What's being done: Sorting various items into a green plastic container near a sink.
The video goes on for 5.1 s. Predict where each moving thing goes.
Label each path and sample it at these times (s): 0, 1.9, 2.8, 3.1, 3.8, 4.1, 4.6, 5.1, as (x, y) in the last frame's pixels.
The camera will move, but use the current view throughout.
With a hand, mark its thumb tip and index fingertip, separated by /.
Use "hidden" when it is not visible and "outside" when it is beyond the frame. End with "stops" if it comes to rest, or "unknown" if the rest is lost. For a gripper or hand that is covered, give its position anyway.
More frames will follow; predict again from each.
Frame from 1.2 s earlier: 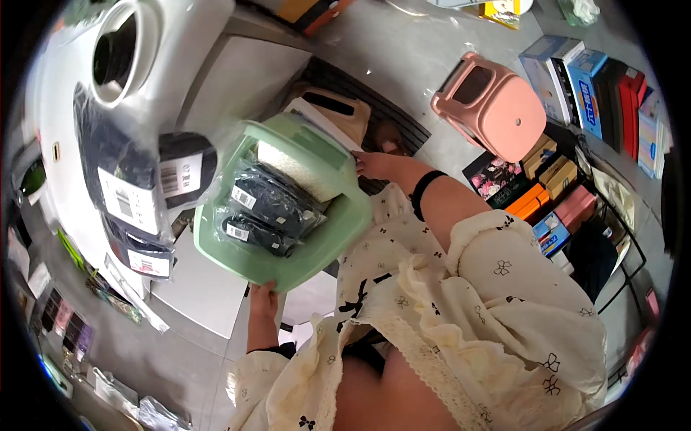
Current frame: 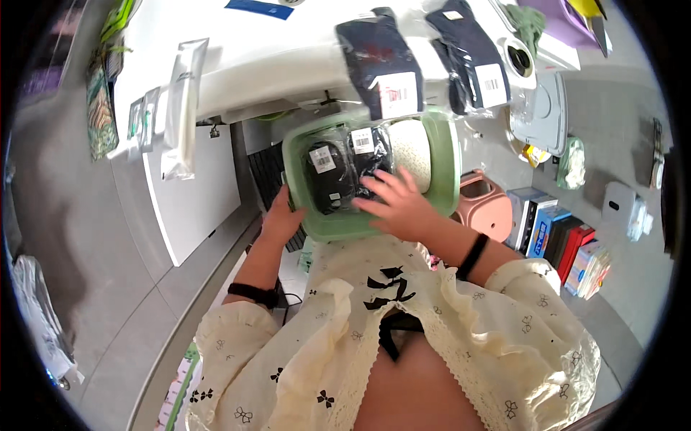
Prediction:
dark sock packet with white barcode label: (473, 56) (473, 56) (473, 56) (473, 56) (458, 49) (474, 44) (350, 347) (258, 279)
right hand: (376, 222)/(359, 200) (366, 158)/(390, 141) (437, 166)/(434, 156) (493, 116)/(479, 113) (460, 73)/(455, 80) (479, 68)/(472, 71) (391, 269)/(381, 221) (410, 153)/(414, 133)

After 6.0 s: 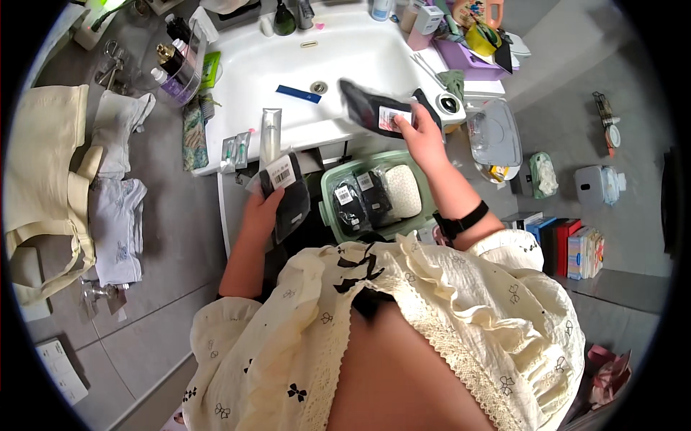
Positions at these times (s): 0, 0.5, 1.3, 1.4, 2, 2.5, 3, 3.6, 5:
dark sock packet with white barcode label: (285, 196) (344, 189) (375, 172) (376, 171) (350, 216) (316, 260) (298, 271) (309, 235) hidden
dark sock packet with red-marked label: (378, 110) (357, 186) (382, 174) (384, 175) (354, 218) (318, 263) (301, 276) (314, 242) (375, 191)
black sock packet with white barcode label: (428, 110) (428, 110) (428, 110) (428, 110) (418, 119) (402, 174) (354, 214) (343, 204) (348, 205)
left hand: (281, 187)/(279, 176) (349, 158)/(359, 153) (378, 175)/(373, 163) (376, 172)/(371, 161) (337, 218)/(321, 208) (302, 261)/(289, 253) (299, 279)/(288, 271) (318, 245)/(312, 235) (333, 224)/(311, 213)
right hand: (398, 121)/(406, 110) (369, 170)/(357, 151) (385, 201)/(379, 178) (393, 193)/(384, 174) (427, 137)/(422, 139) (425, 173)/(424, 160) (356, 204)/(347, 196) (359, 215)/(343, 192) (374, 206)/(367, 180)

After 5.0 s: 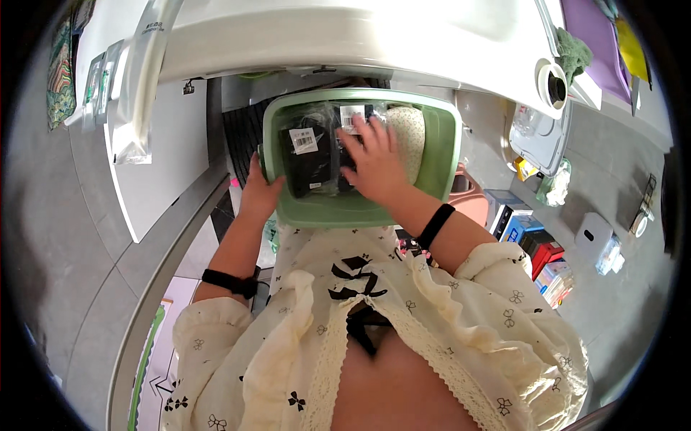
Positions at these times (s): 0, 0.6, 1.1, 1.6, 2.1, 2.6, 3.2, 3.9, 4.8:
long silver toiletry packet: (144, 78) (144, 78) (144, 78) (144, 78) (144, 78) (144, 78) (168, 54) (382, 314) (132, 75)
left hand: (282, 178)/(253, 152) (283, 176)/(253, 153) (281, 178)/(253, 152) (277, 179)/(250, 152) (292, 179)/(258, 154) (206, 163)/(201, 137) (174, 110)/(180, 100) (315, 309)/(316, 275) (158, 99)/(175, 84)
right hand: (351, 166)/(352, 125) (350, 173)/(343, 132) (320, 182)/(304, 150) unknown

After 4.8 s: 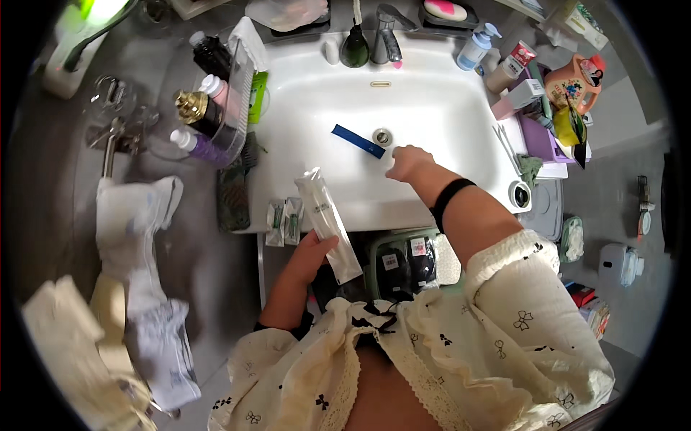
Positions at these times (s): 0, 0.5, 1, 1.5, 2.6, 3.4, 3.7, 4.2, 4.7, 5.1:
long silver toiletry packet: (328, 226) (320, 224) (325, 228) (340, 235) (427, 330) (432, 334) (430, 333) (430, 336) (415, 300) (401, 257)
slim blue packet: (358, 141) (349, 136) (350, 140) (373, 141) (433, 319) (436, 321) (432, 321) (430, 323) (426, 299) (387, 203)
left hand: (334, 239)/(336, 232) (331, 246)/(332, 238) (336, 252)/(339, 246) (349, 258)/(348, 242) (432, 324)/(433, 313) (434, 329)/(437, 317) (417, 335)/(419, 324) (430, 336)/(435, 325) (409, 313)/(415, 282) (393, 275)/(380, 233)
right hand: (392, 171)/(397, 162) (357, 155)/(364, 141) (368, 144)/(370, 144) (379, 136)/(381, 144) unknown

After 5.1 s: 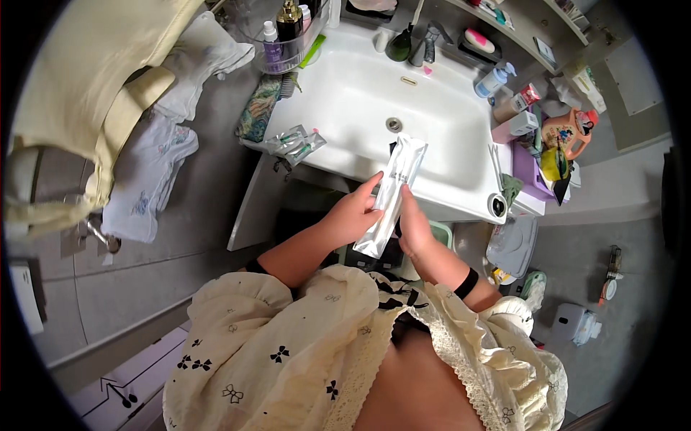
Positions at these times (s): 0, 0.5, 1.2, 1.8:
long silver toiletry packet: (391, 195) (406, 184) (426, 211) (439, 231)
left hand: (378, 215)/(377, 176) (330, 162)/(326, 148) (301, 155)/(293, 141) (287, 153)/(281, 144)
right hand: (409, 184)/(385, 188) (394, 192)/(390, 186) (417, 215)/(415, 214) (429, 232)/(430, 230)

